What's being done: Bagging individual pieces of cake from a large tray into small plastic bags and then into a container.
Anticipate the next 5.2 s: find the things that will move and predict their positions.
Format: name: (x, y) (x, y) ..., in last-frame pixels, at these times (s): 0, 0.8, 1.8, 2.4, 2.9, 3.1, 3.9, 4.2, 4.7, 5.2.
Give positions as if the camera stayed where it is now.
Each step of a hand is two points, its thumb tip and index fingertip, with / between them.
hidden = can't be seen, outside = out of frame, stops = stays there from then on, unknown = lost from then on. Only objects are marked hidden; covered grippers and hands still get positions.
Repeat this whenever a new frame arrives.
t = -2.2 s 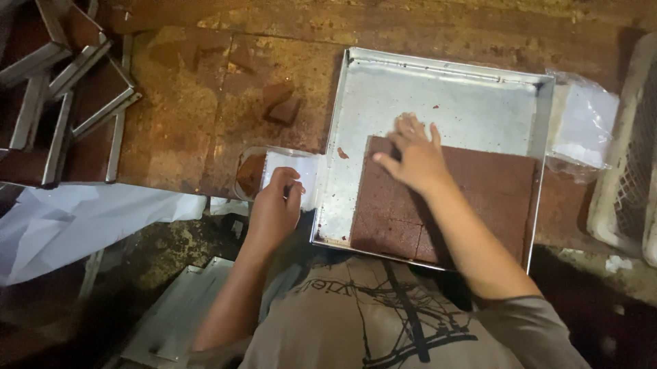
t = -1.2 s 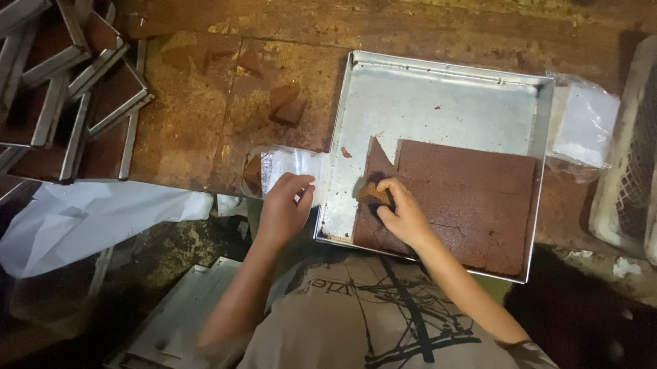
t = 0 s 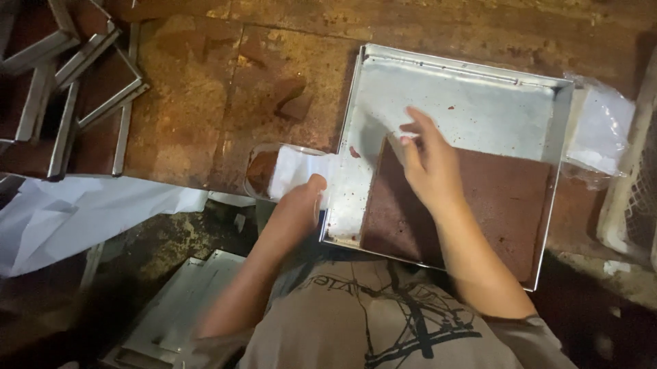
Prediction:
triangular brown cake piece: (391, 156) (365, 196) hidden hidden hidden hidden hidden hidden hidden hidden
triangular brown cake piece: hidden hidden (393, 157) (371, 198) hidden hidden hidden hidden hidden hidden
triangular brown cake piece: hidden hidden hidden (361, 158) (361, 158) (358, 163) (354, 201) (386, 196) hidden hidden
triangular brown cake piece: hidden hidden (388, 229) (388, 229) (388, 229) (388, 229) (388, 229) (388, 229) (388, 229) (371, 194)
small clear plastic bag: hidden hidden hidden (361, 180) (411, 51) hidden hidden hidden hidden hidden
small clear plastic bag: hidden hidden hidden hidden hidden hidden (341, 176) (382, 194) hidden hidden
left hand: (321, 195)/(318, 190) (395, 243)/(420, 225) (325, 197)/(342, 186) (349, 208)/(370, 176) (325, 198)/(327, 181) (325, 189)/(324, 189) (335, 202)/(352, 169) (350, 204)/(362, 192) (324, 195)/(326, 189) (335, 203)/(351, 177)
right hand: (403, 148)/(407, 113) (373, 210)/(353, 190) (397, 174)/(404, 154) (399, 214)/(376, 194) (449, 167)/(453, 127) (363, 170)/(364, 147) (364, 214)/(345, 196) (400, 192)/(383, 170) (378, 246)/(382, 223) (387, 205)/(375, 191)

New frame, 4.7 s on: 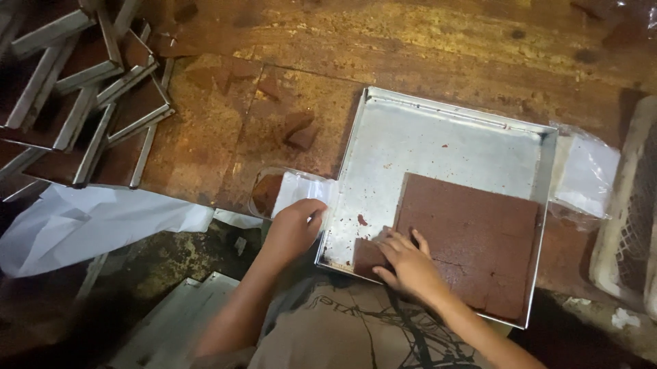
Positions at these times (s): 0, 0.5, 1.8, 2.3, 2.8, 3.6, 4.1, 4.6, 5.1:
triangular brown cake piece: (377, 251) (366, 216) hidden hidden hidden hidden hidden hidden hidden
triangular brown cake piece: (362, 263) (362, 263) (353, 252) (361, 208) hidden hidden hidden hidden hidden
triangular brown cake piece: hidden hidden (428, 186) (428, 186) (421, 188) (408, 189) (365, 201) hidden hidden
triangular brown cake piece: hidden hidden (415, 197) (415, 197) (415, 197) (415, 197) (415, 197) (415, 197) (354, 206)
small clear plastic bag: hidden hidden (318, 189) (358, 207) hidden hidden hidden hidden hidden
small clear plastic bag: hidden hidden hidden hidden hidden (315, 187) (359, 204) hidden hidden
left hand: (323, 216)/(326, 210) (333, 223)/(349, 200) (319, 213)/(331, 195) (354, 237)/(371, 218) (328, 215)/(321, 216) (325, 215)/(339, 190) (379, 244)/(395, 227) (334, 213)/(327, 212) (337, 222)/(348, 194)
right hand: (373, 272)/(378, 249) (382, 228)/(371, 214) (350, 268)/(347, 227) (376, 234)/(376, 212) (427, 188)/(435, 169) (402, 201)/(416, 181) (386, 230)/(374, 197) (410, 201)/(431, 158) (383, 227)/(360, 201)

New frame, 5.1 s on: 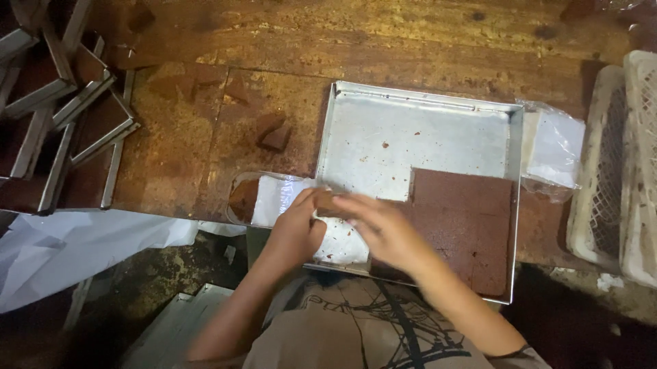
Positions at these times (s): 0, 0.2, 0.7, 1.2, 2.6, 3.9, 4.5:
triangular brown cake piece: hidden hidden (386, 228) hidden (382, 213) hidden hidden
triangular brown cake piece: hidden hidden (396, 252) (396, 252) (396, 252) (396, 252) (387, 212)
small clear plastic bag: (304, 193) (317, 196) hidden hidden hidden hidden hidden
left hand: (317, 221)/(326, 191) (341, 225)/(354, 201) (306, 216)/(301, 212) (303, 208)/(309, 197) (298, 215)/(304, 203) (294, 208)/(291, 202) (308, 216)/(322, 201)
right hand: (361, 221)/(336, 197) (354, 228)/(340, 214) (398, 195)/(405, 175) (394, 232)/(395, 214) (384, 226)/(380, 200) (388, 260)/(395, 234) (385, 228)/(389, 210)

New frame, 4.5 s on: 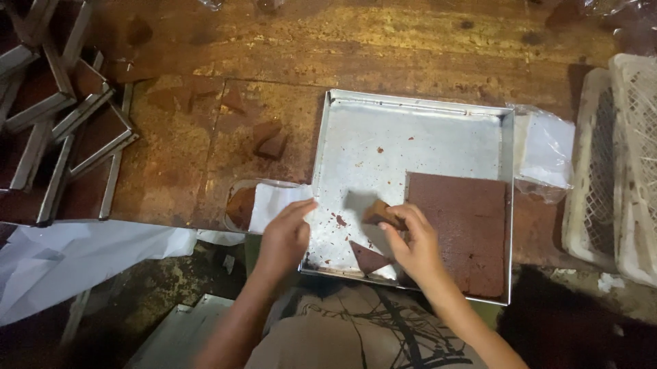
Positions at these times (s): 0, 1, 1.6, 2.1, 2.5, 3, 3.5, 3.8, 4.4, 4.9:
triangular brown cake piece: (368, 258) (365, 259) (368, 236) hidden hidden hidden hidden hidden hidden hidden
triangular brown cake piece: (430, 184) (430, 184) (430, 184) (411, 188) (394, 192) (350, 207) hidden hidden hidden hidden
triangular brown cake piece: (418, 198) (418, 198) (418, 198) (418, 198) (418, 198) (418, 198) (418, 198) (384, 201) (339, 203) hidden
small clear plastic bag: hidden (287, 200) (358, 235) hidden hidden hidden hidden hidden hidden hidden
small clear plastic bag: hidden hidden hidden hidden (298, 186) (345, 208) hidden hidden hidden hidden
left hand: (303, 220)/(317, 206) (289, 216)/(290, 209) (347, 241)/(368, 230) (293, 216)/(292, 212) (318, 225)/(332, 199) (355, 248)/(375, 235) (301, 219)/(298, 217) (310, 223)/(322, 206) (340, 231)/(356, 207) (301, 227)/(297, 221)
right hand: (380, 230)/(384, 213) (366, 274)/(356, 244) (379, 242)/(364, 234) (419, 190)/(430, 173) (387, 207)/(405, 192) (369, 240)/(366, 244) (404, 199)/(415, 183) (373, 218)/(383, 192) (360, 229)/(345, 212) (409, 202)/(407, 176)

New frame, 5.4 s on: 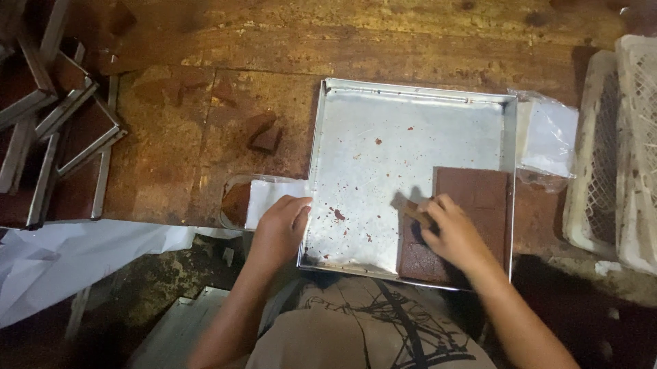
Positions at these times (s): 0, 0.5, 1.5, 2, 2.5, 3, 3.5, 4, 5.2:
triangular brown cake piece: (416, 212) (332, 208) hidden hidden hidden hidden hidden hidden hidden
triangular brown cake piece: hidden (416, 227) (350, 216) (370, 239) hidden hidden hidden hidden hidden
triangular brown cake piece: hidden hidden hidden hidden (411, 253) (367, 218) (379, 235) hidden hidden
triangular brown cake piece: hidden hidden (497, 181) (497, 181) (497, 181) (497, 181) (497, 181) (497, 181) (453, 185)
small clear plastic bag: hidden hidden (320, 211) (364, 239) hidden hidden hidden hidden hidden
small clear plastic bag: hidden hidden hidden hidden hidden (329, 202) (373, 233) hidden hidden
left hand: (307, 211)/(312, 204) (344, 229)/(359, 203) (319, 229)/(334, 205) (337, 237)/(353, 214) (291, 216)/(292, 209) (324, 232)/(336, 199) (337, 236)/(354, 219) (291, 219)/(289, 212) (294, 218)/(296, 217)
right hand: (424, 234)/(421, 212) (361, 238)/(351, 229) (366, 231)/(348, 211) (387, 245)/(360, 225) (407, 271)/(408, 239) (372, 231)/(374, 219) (385, 241)/(377, 230) (387, 264)/(385, 240) (491, 189)/(496, 168)

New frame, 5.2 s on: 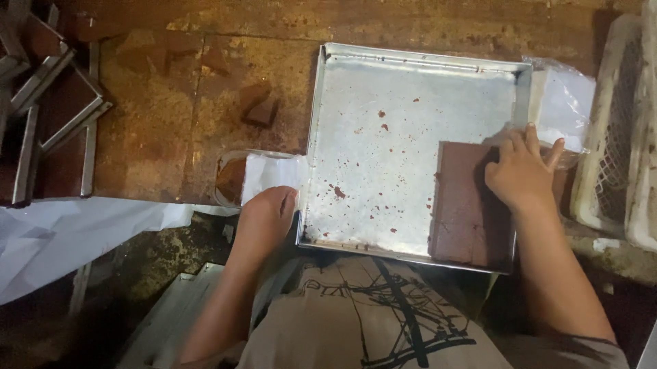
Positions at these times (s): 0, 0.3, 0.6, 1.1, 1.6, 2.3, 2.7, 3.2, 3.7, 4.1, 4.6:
triangular brown cake piece: (461, 159) (449, 160) (426, 170) (384, 189) hidden hidden hidden hidden hidden hidden hidden
triangular brown cake piece: (495, 172) (495, 172) (495, 172) (495, 172) (491, 159) (358, 203) (373, 195) (418, 215) hidden hidden hidden
triangular brown cake piece: hidden hidden (470, 154) (470, 154) (470, 154) (470, 154) (470, 154) (470, 154) (470, 154) (457, 150) (346, 195)
small clear plastic bag: hidden hidden (328, 175) (377, 185) hidden hidden hidden hidden hidden hidden hidden
small clear plastic bag: hidden hidden hidden hidden hidden (332, 179) (327, 172) (414, 215) hidden hidden hidden
left hand: (292, 195)/(295, 193) (310, 201)/(317, 185) (340, 201)/(351, 171) (316, 199)/(328, 186) (288, 195)/(289, 191) (346, 206)/(363, 176) (341, 211)/(349, 170) (345, 207)/(354, 203) (293, 192)/(295, 188) (299, 192)/(307, 176) (339, 201)/(351, 172)
right hand: (500, 163)/(505, 141) (441, 176)/(463, 155) (363, 219)/(344, 184) (404, 203)/(393, 191) (490, 186)/(499, 165) (367, 217)/(354, 203) (399, 212)/(389, 205) (429, 211)/(406, 193) (455, 162)/(469, 143) (462, 171)/(478, 141) (368, 213)/(349, 193)

